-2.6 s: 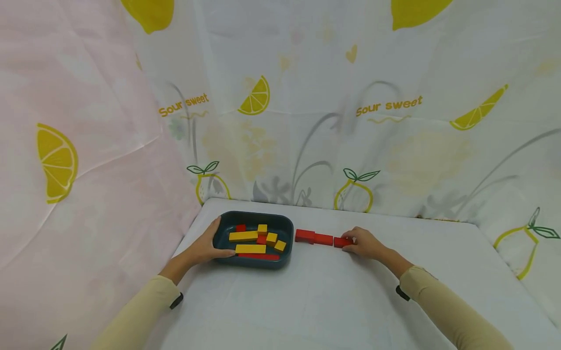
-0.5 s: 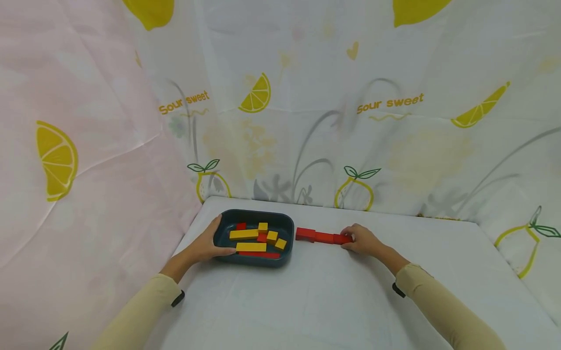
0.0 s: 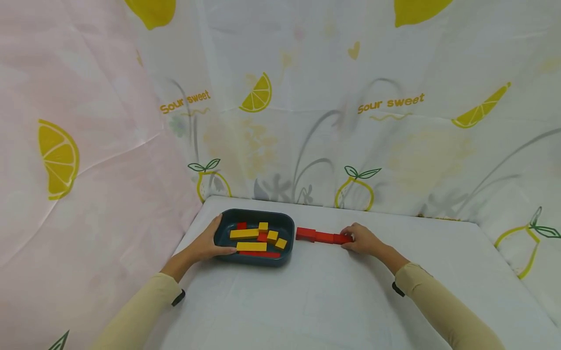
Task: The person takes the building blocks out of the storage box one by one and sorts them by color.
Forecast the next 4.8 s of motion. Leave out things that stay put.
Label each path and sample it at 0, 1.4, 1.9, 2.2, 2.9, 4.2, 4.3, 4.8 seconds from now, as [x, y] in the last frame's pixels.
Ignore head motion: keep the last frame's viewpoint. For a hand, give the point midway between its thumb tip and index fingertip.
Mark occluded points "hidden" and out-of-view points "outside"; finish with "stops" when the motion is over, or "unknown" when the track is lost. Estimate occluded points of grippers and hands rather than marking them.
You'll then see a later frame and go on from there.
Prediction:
right hand: [337, 243] [349, 247] [356, 252] [357, 258] [356, 256] [300, 251] [296, 250] [270, 244]

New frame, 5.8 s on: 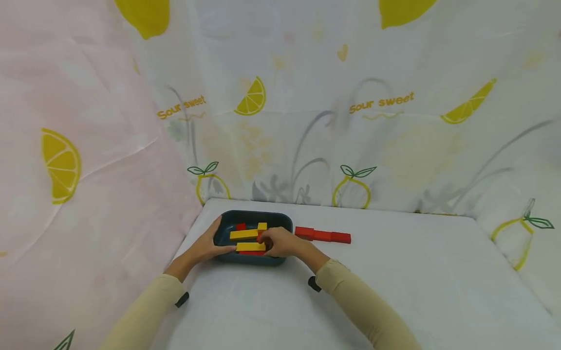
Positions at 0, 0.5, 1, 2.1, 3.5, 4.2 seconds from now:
red rectangular block: [263, 254] [263, 252] [265, 248] [265, 236] [270, 227] [271, 231]
right hand: [255, 251] [258, 254] [260, 252] [252, 240] [258, 230] [259, 231]

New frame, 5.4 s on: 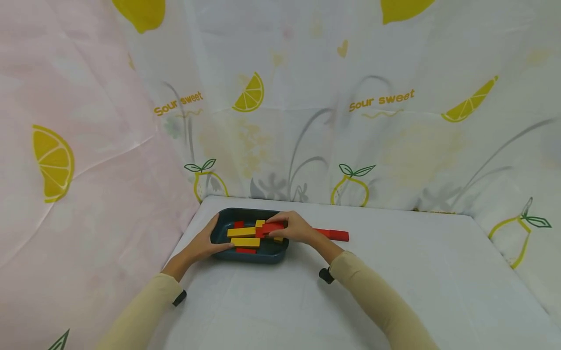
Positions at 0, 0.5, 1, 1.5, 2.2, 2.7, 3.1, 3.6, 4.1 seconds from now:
red rectangular block: [273, 228] [284, 225] [302, 223] [320, 222] [345, 226] [357, 228] [361, 232] [359, 236] [359, 236]
right hand: [261, 230] [273, 228] [291, 225] [310, 225] [336, 228] [349, 230] [353, 234] stops

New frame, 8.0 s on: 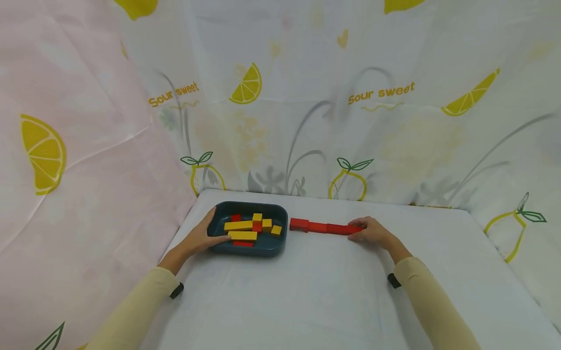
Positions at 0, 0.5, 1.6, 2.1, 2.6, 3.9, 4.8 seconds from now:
right hand: [344, 231] [344, 230] [345, 226] [331, 212] [297, 221] [237, 237] [234, 245]

